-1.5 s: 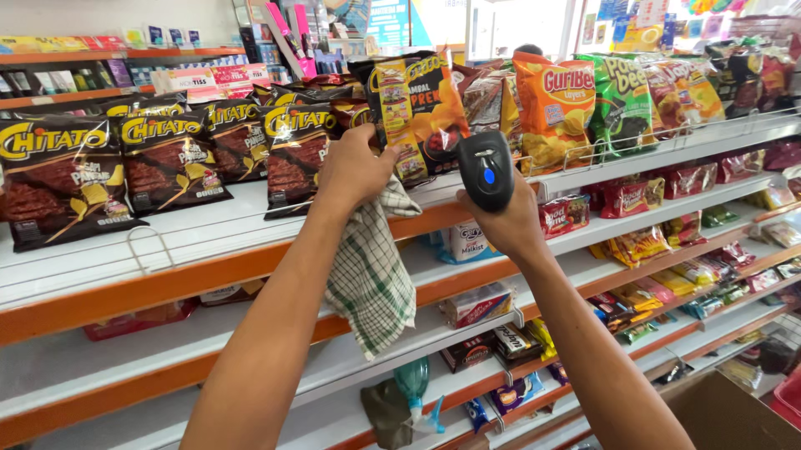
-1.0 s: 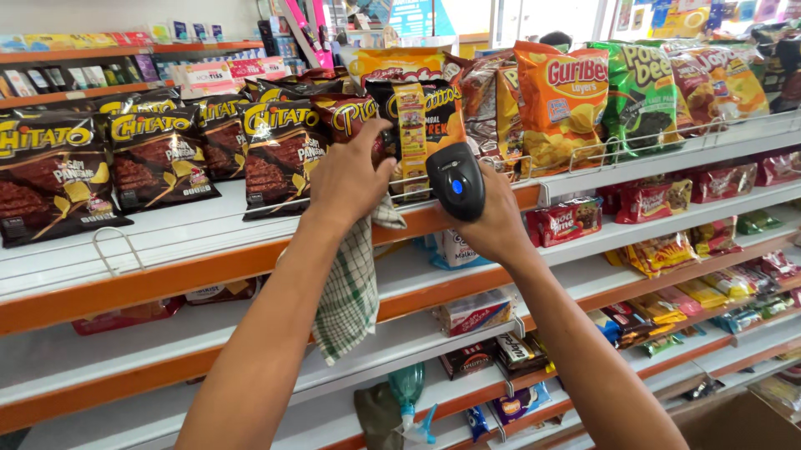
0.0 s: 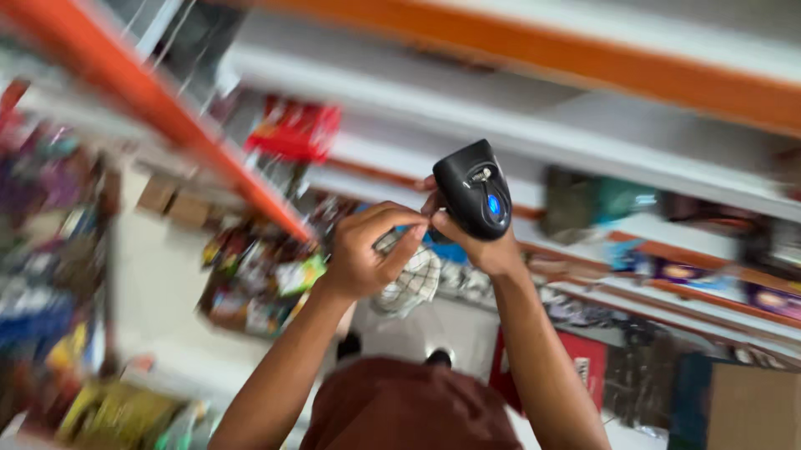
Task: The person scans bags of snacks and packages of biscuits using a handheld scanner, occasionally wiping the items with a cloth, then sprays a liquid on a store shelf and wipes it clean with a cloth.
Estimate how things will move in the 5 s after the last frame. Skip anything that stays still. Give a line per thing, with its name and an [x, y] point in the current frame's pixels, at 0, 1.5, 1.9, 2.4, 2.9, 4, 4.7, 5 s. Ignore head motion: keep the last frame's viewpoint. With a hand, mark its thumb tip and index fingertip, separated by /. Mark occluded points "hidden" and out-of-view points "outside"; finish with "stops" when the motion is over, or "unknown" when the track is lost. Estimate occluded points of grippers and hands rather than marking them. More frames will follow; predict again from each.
black handheld barcode scanner: [474, 190] [338, 254] [340, 247] [345, 223] [380, 228] [381, 221] [373, 231] [383, 219]
green and white checkered cloth: [407, 278] [317, 284] [295, 260] [302, 277] [284, 285] [283, 293] [289, 284] [312, 285]
dark brown Chitato chip bag: hidden [301, 224] [283, 207] [301, 234] [336, 245] [330, 253] [325, 234] [341, 209]
left hand: [419, 229]/[421, 221] [322, 239]/[319, 225] [297, 221]/[294, 219] [299, 256]/[299, 257] [284, 253]/[284, 248] [311, 266]/[320, 259] [304, 253]/[313, 243] [285, 245]/[321, 252]
right hand: [431, 219]/[430, 186] [321, 268]/[327, 266] [322, 261]/[327, 259] [326, 226]/[333, 222] [350, 246]/[363, 230] [355, 233]/[368, 226] [345, 251]/[356, 243] [352, 228]/[369, 213]

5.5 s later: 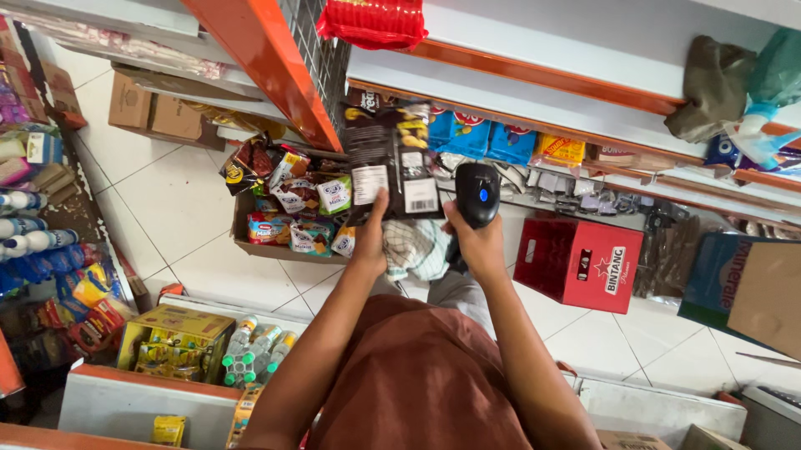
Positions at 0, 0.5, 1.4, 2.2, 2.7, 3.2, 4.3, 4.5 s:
black handheld barcode scanner: [477, 194] [423, 227] [434, 201] [500, 170] [467, 178] [517, 186] hidden hidden
green and white checkered cloth: [413, 247] [380, 229] [394, 193] [459, 168] [428, 208] [406, 229] [791, 119] hidden
dark brown Chitato chip bag: [393, 162] [352, 144] [345, 164] [392, 182] [378, 175] [398, 141] hidden hidden
left hand: [384, 191]/[401, 187] [354, 179]/[368, 173] [346, 197]/[331, 175] [359, 203]/[384, 191] [347, 201]/[381, 180] [401, 192]/[393, 170] unknown
right hand: [446, 208]/[449, 211] [403, 255]/[412, 258] [402, 217]/[417, 194] [461, 169]/[478, 152] [432, 192]/[440, 189] [475, 189]/[482, 182] unknown

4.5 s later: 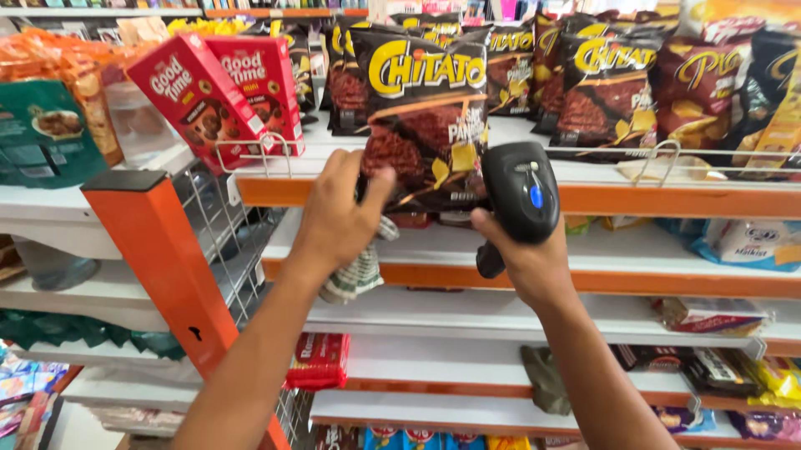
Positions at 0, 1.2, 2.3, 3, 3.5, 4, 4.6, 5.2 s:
black handheld barcode scanner: [521, 191] [500, 146] [372, 357] outside outside outside [308, 443] outside
green and white checkered cloth: [355, 269] [311, 151] [314, 448] outside outside outside outside outside
dark brown Chitato chip bag: [425, 119] [463, 102] hidden hidden hidden hidden hidden hidden
left hand: [389, 172]/[376, 161] [443, 146]/[446, 144] [306, 391]/[303, 382] outside outside outside outside outside
right hand: [475, 217]/[485, 187] [472, 172]/[486, 159] [351, 394]/[347, 370] outside outside outside outside outside

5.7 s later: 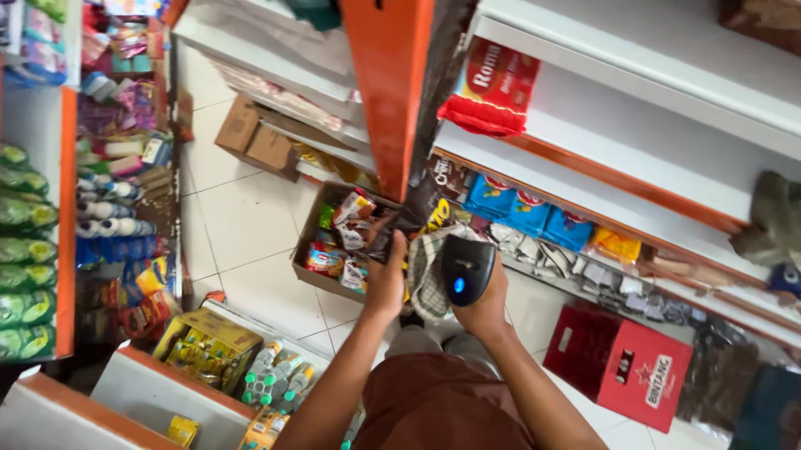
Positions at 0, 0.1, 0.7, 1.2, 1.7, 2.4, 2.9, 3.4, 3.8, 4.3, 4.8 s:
black handheld barcode scanner: [466, 270] [495, 254] [521, 237] [511, 244] [521, 243] [557, 258] [554, 258] [569, 261] [543, 274] [521, 282] [593, 256]
green and white checkered cloth: [428, 275] [456, 269] [478, 271] [475, 265] [476, 292] [407, 233] [469, 296] [490, 314] [479, 281] [474, 276] [425, 199]
dark brown Chitato chip bag: [416, 225] [417, 231] [440, 273] [396, 280] [440, 274] [514, 220] [488, 217] [519, 218] [465, 193] [459, 196] [551, 198]
left hand: [399, 236]/[397, 220] [394, 232]/[401, 220] [427, 239]/[449, 236] [397, 248]/[424, 245] [428, 235]/[457, 237] [456, 234]/[443, 221] [470, 234]/[471, 227] [462, 243]/[480, 244] [467, 233]/[468, 222] [468, 241]/[455, 218] [508, 260]/[500, 216]
right hand: [448, 271]/[459, 254] [474, 264]/[491, 242] [493, 265]/[500, 243] [489, 258]/[508, 237] [498, 252]/[498, 244] [515, 264]/[532, 258] [518, 269]/[529, 268] [526, 266]/[538, 261] [509, 283]/[514, 285] [488, 295]/[492, 292] [525, 262]/[540, 246]

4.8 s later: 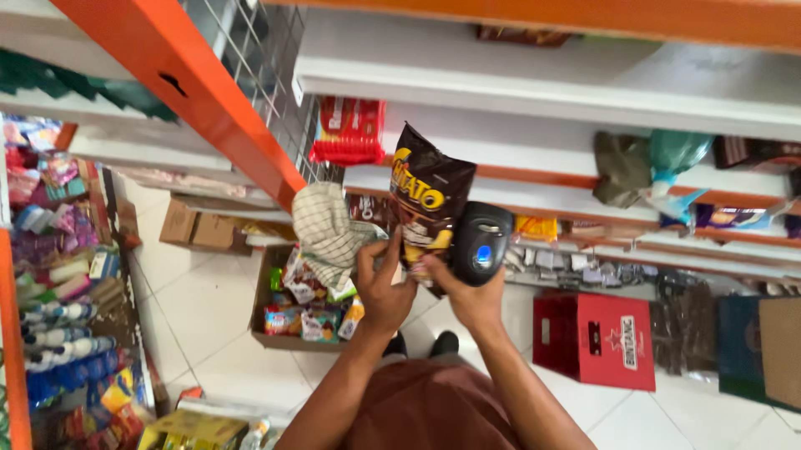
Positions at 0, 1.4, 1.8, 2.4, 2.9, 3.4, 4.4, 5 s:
black handheld barcode scanner: [481, 243] outside outside [481, 189] [422, 277] [416, 295] [420, 278] [393, 284]
green and white checkered cloth: [330, 233] outside outside [397, 243] [395, 318] [414, 335] [399, 306] [398, 324]
dark brown Chitato chip bag: [425, 204] hidden outside hidden hidden hidden hidden hidden
yellow Gery Malkist biscuit pack: [359, 322] [359, 322] [359, 322] [359, 322] [359, 322] [359, 322] [357, 295] [356, 326]
left hand: [420, 266]/[396, 230] outside outside [361, 224]/[364, 209] [386, 319]/[362, 301] [404, 313]/[401, 304] [374, 296]/[352, 290] [348, 320]/[366, 310]
right hand: [427, 263]/[439, 246] outside outside [436, 219]/[439, 182] [416, 303]/[426, 301] [410, 319]/[420, 312] [408, 298]/[411, 294] [387, 308]/[393, 305]

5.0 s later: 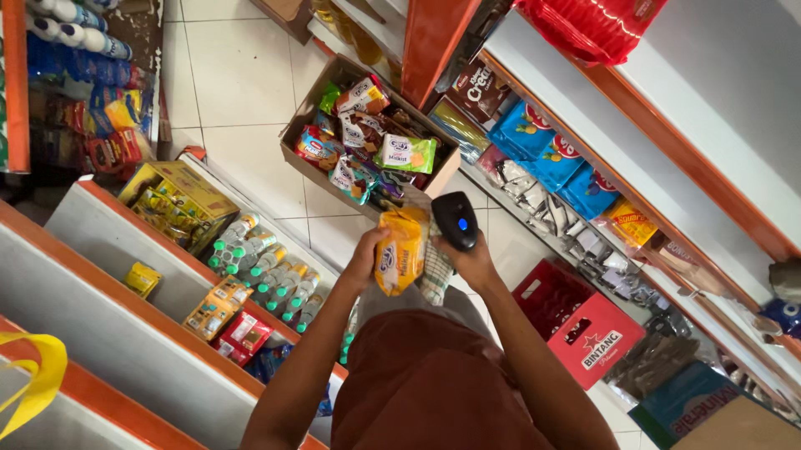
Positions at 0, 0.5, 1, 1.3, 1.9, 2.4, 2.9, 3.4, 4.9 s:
black handheld barcode scanner: [456, 220] [451, 227] [482, 218] [470, 225] [502, 230] [471, 244] [461, 254] [592, 275] outside
green and white checkered cloth: [434, 265] [424, 277] [444, 257] [408, 261] [396, 249] [426, 232] [446, 263] [476, 310] outside
yellow Gery Malkist biscuit pack: [399, 250] [385, 216] [391, 188] [427, 179] [460, 212] [449, 172] [478, 184] [572, 265] outside
left hand: [385, 230]/[408, 227] [352, 195]/[389, 189] [351, 182]/[401, 173] [381, 172]/[429, 159] [443, 215]/[452, 189] [432, 187]/[427, 162] [453, 199]/[454, 176] [520, 286]/[564, 262] outside
right hand: [434, 242]/[440, 241] [423, 251]/[428, 238] [453, 235]/[462, 234] [441, 239]/[448, 220] [466, 234]/[483, 229] [438, 255]/[440, 261] [429, 272]/[430, 273] [582, 277]/[568, 258] outside

